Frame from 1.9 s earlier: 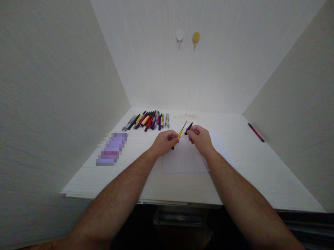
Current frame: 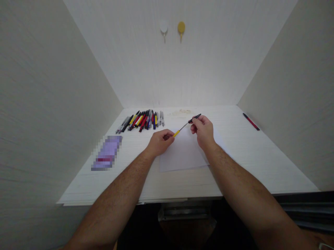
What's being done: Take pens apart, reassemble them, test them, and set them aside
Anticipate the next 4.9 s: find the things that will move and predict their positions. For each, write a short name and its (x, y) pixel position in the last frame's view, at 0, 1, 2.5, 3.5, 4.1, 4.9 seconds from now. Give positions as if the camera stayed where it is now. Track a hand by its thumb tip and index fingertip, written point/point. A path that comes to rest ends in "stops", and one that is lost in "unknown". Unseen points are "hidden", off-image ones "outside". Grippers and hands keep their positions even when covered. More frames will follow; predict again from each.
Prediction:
black pen tip and grip section: (195, 119) (187, 123) stops
right hand: (192, 120)/(194, 121) (184, 125)/(186, 124) (184, 126)/(185, 123) (183, 126)/(185, 125) (182, 128)/(182, 127) (184, 124)/(186, 124)

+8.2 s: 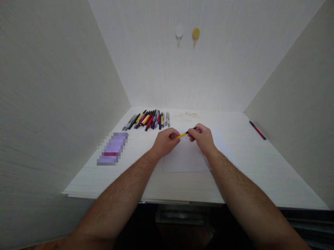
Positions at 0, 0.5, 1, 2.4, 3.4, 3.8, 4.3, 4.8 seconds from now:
right hand: (189, 130)/(193, 133) (188, 128)/(192, 133) (188, 128)/(192, 135) (192, 127)/(192, 128) (192, 128)/(190, 125) (192, 127)/(192, 128) (191, 127)/(193, 130) (191, 129)/(189, 127)

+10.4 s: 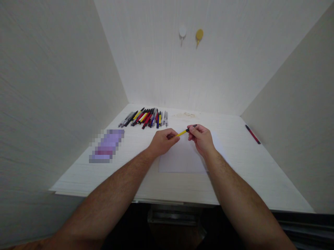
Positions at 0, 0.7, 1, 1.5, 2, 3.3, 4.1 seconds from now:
yellow pen barrel with refill: (180, 135) (180, 135) (180, 134) (189, 130) (188, 131) (188, 131) (191, 132)
black pen tip and grip section: (192, 128) (192, 128) (192, 127) (204, 122) stops
right hand: (190, 127)/(189, 128) (190, 127)/(189, 128) (190, 127)/(189, 128) (200, 122)/(198, 125) (199, 122)/(197, 126) (198, 123)/(196, 125) (198, 121)/(197, 122)

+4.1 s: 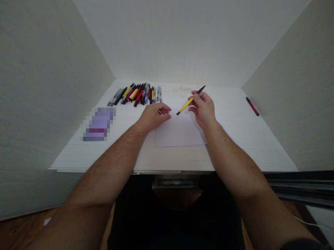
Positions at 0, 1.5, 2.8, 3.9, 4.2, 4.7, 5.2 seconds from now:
yellow pen barrel with refill: (186, 106) (190, 106) (191, 105) (195, 104) (191, 107) (181, 109) (176, 112)
black pen tip and grip section: (200, 91) (179, 111) (181, 111) (183, 108) (193, 95) (193, 96) (187, 97)
left hand: (171, 116)/(170, 111) (169, 126)/(168, 116) (169, 126)/(168, 116) (169, 125)/(168, 115) (168, 126)/(168, 116) (173, 120)/(173, 116) (174, 118)/(173, 116)
right hand: (193, 92)/(193, 93) (179, 110)/(178, 110) (181, 109)/(181, 111) (184, 106)/(183, 107) (189, 102)/(190, 94) (186, 99)/(187, 98) (180, 102)/(181, 102)

